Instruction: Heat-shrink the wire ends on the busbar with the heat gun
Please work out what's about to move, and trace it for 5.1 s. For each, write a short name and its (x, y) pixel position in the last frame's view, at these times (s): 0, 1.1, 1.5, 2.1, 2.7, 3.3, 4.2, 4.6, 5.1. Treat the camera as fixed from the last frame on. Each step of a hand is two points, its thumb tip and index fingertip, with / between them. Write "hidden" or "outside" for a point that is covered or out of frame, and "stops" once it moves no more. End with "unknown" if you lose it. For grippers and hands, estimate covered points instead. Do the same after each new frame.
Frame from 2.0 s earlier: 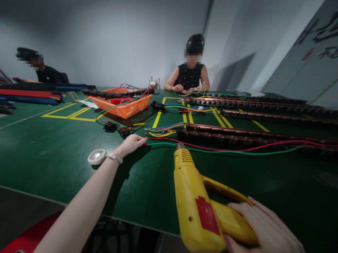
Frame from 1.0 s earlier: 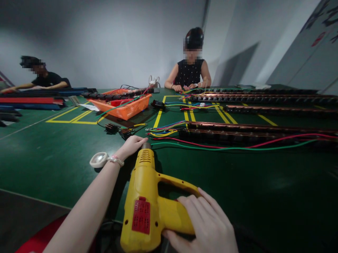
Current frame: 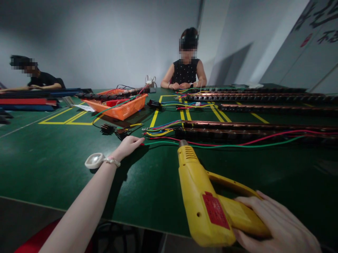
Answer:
yellow heat gun: (206, 197) (145, 196) (154, 197) (189, 191) (222, 198) (200, 195) (148, 196) (159, 200) (196, 198)
right hand: (238, 223)/(239, 203) (165, 219)/(173, 199) (176, 215)/(182, 197) (216, 213)/(219, 194) (263, 218)/(259, 202) (237, 212)/(232, 204) (164, 220)/(176, 196) (181, 222)/(189, 198) (227, 221)/(228, 200)

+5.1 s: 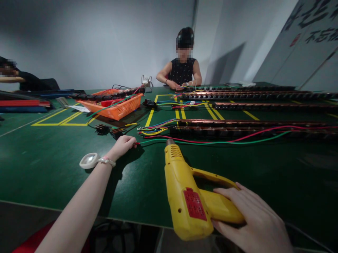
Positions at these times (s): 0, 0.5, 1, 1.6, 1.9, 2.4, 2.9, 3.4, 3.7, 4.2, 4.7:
yellow heat gun: (189, 193) (211, 192) (211, 191) (166, 183) (145, 187) (145, 187) (186, 182) (205, 189) (202, 189) (163, 198) (138, 202)
right hand: (217, 212)/(219, 193) (241, 216)/(241, 194) (236, 215)/(238, 195) (184, 206)/(191, 188) (163, 212)/(170, 189) (164, 208)/(172, 189) (209, 204)/(214, 188) (230, 213)/(236, 196) (225, 214)/(231, 196) (186, 219)/(191, 200) (156, 222)/(166, 203)

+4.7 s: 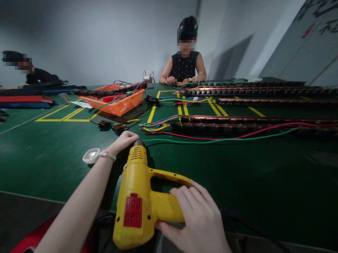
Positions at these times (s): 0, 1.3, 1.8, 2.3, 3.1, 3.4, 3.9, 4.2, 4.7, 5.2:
yellow heat gun: (140, 197) (206, 183) (179, 184) (141, 192) (167, 191) hidden hidden hidden (194, 187) (188, 185)
left hand: (140, 138)/(132, 143) (141, 136)/(135, 143) (142, 132)/(144, 137) (144, 134)/(138, 142) (144, 133)/(135, 144) stops
right hand: (158, 216)/(169, 198) (230, 208)/(238, 193) (198, 210)/(208, 193) (158, 212)/(170, 192) (190, 208)/(196, 190) unknown

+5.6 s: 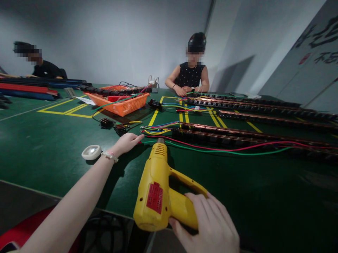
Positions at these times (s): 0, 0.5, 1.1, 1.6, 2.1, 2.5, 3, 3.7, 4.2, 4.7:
yellow heat gun: (160, 188) (140, 188) (179, 190) (209, 191) (210, 192) (186, 189) (145, 186) (158, 191) (193, 191) (207, 193)
right hand: (177, 214)/(187, 198) (153, 214)/(166, 194) (201, 213)/(206, 194) (211, 232)/(219, 191) (230, 227)/(232, 196) (195, 227)/(208, 192) (155, 215)/(168, 185) (180, 212)/(181, 187) (218, 214)/(216, 192) (232, 219)/(231, 198)

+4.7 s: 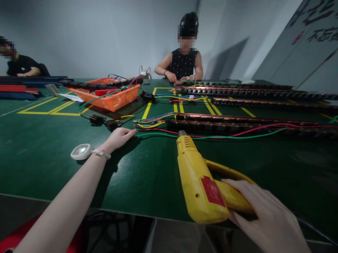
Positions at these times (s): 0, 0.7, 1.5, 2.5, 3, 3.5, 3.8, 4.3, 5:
yellow heat gun: (204, 181) (178, 179) (138, 184) (205, 178) (203, 178) (160, 181) (137, 181) (144, 183) (206, 182)
right hand: (229, 202)/(227, 183) (197, 203)/(199, 182) (160, 205)/(164, 183) (229, 201)/(229, 182) (214, 209)/(224, 184) (163, 220)/(180, 183) (140, 223)/(160, 180) (164, 202)/(167, 179) (231, 202)/(228, 183)

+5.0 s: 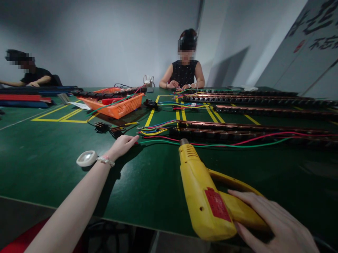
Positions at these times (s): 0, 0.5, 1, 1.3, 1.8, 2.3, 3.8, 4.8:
yellow heat gun: (209, 193) (193, 190) (145, 194) (143, 194) (187, 194) (201, 194) (140, 195) (145, 193)
right hand: (236, 216)/(232, 194) (204, 229)/(216, 194) (157, 227)/(167, 199) (162, 216)/(167, 208) (208, 218)/(211, 211) (222, 214)/(219, 199) (161, 221)/(166, 195) (167, 215)/(174, 199)

